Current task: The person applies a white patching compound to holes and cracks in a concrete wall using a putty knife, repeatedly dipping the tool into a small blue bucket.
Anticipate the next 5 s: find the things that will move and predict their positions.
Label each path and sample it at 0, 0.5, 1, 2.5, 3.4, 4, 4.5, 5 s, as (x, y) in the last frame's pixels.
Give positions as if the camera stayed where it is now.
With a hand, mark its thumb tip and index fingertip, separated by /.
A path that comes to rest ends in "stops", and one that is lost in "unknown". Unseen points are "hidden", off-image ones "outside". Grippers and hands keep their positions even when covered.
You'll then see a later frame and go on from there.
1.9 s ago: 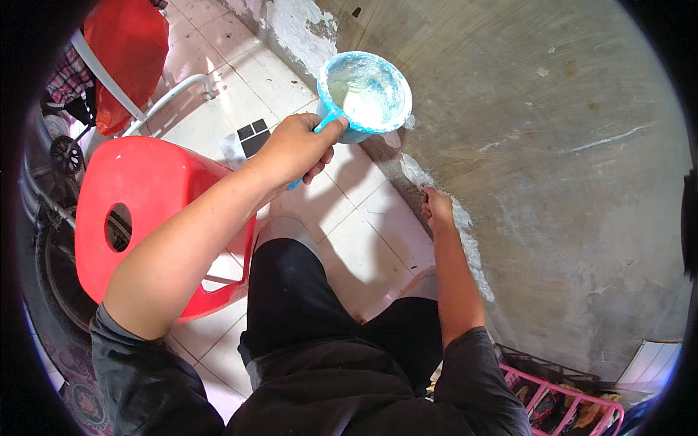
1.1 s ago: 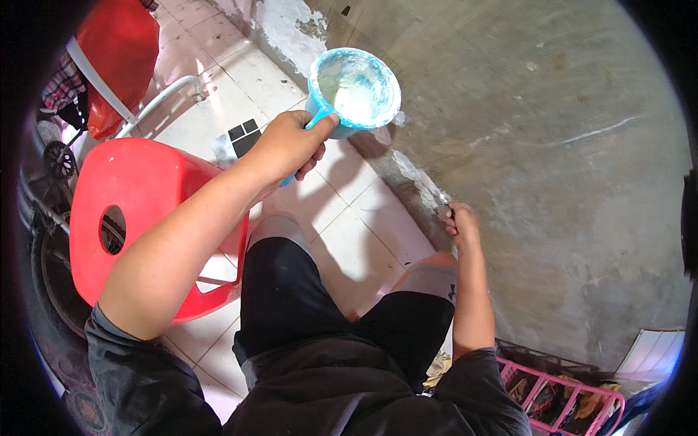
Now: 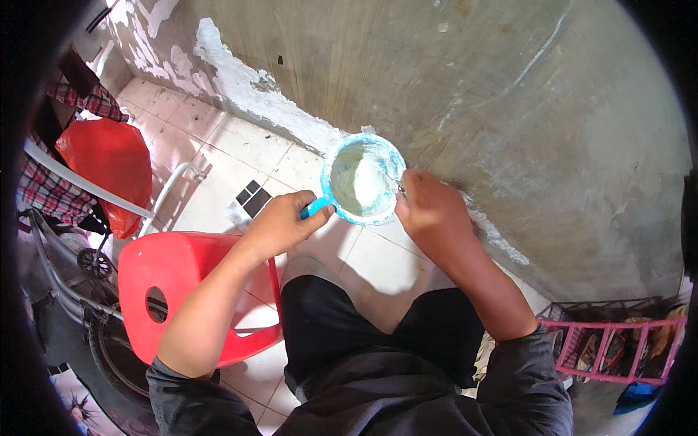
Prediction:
small blue bucket with handle: (361, 180) (358, 191) (363, 190) (350, 176) (297, 134) (301, 134) stops
putty knife: (390, 182) (367, 178) (386, 191) (412, 201) (400, 183) (404, 178) (395, 177) (398, 174)
left hand: (329, 210)/(315, 216) (329, 219)/(316, 221) (333, 219)/(316, 223) (325, 204)/(310, 218) (290, 163)/(289, 188) (294, 163)/(291, 186) stops
right hand: (403, 200)/(409, 191) (378, 186)/(383, 178) (404, 196)/(411, 189) (439, 216)/(431, 212) (408, 188)/(409, 194) (408, 180)/(410, 185) (400, 177)/(403, 184) (403, 171)/(405, 178)

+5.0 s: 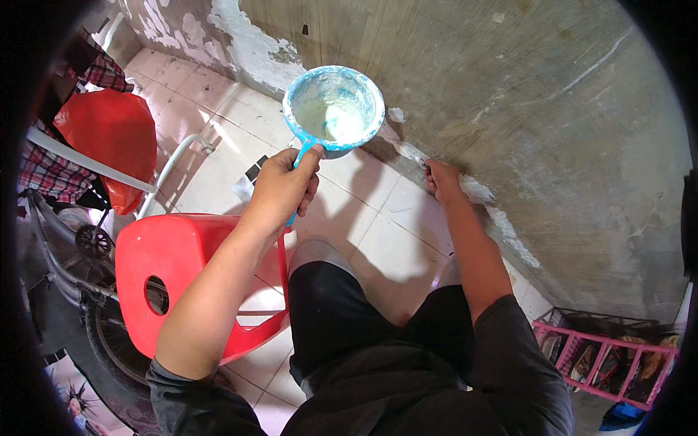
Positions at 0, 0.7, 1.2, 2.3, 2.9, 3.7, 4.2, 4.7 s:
putty knife: (420, 161) (438, 174) (436, 174) (438, 174) (432, 169) (418, 157) (431, 164) (433, 173)
right hand: (425, 159)/(426, 166) (446, 169)/(448, 174) (444, 169)/(445, 174) (444, 169)/(446, 174) (440, 169)/(441, 176) (425, 153)/(424, 163) (434, 165)/(436, 171) (438, 172)/(441, 177)

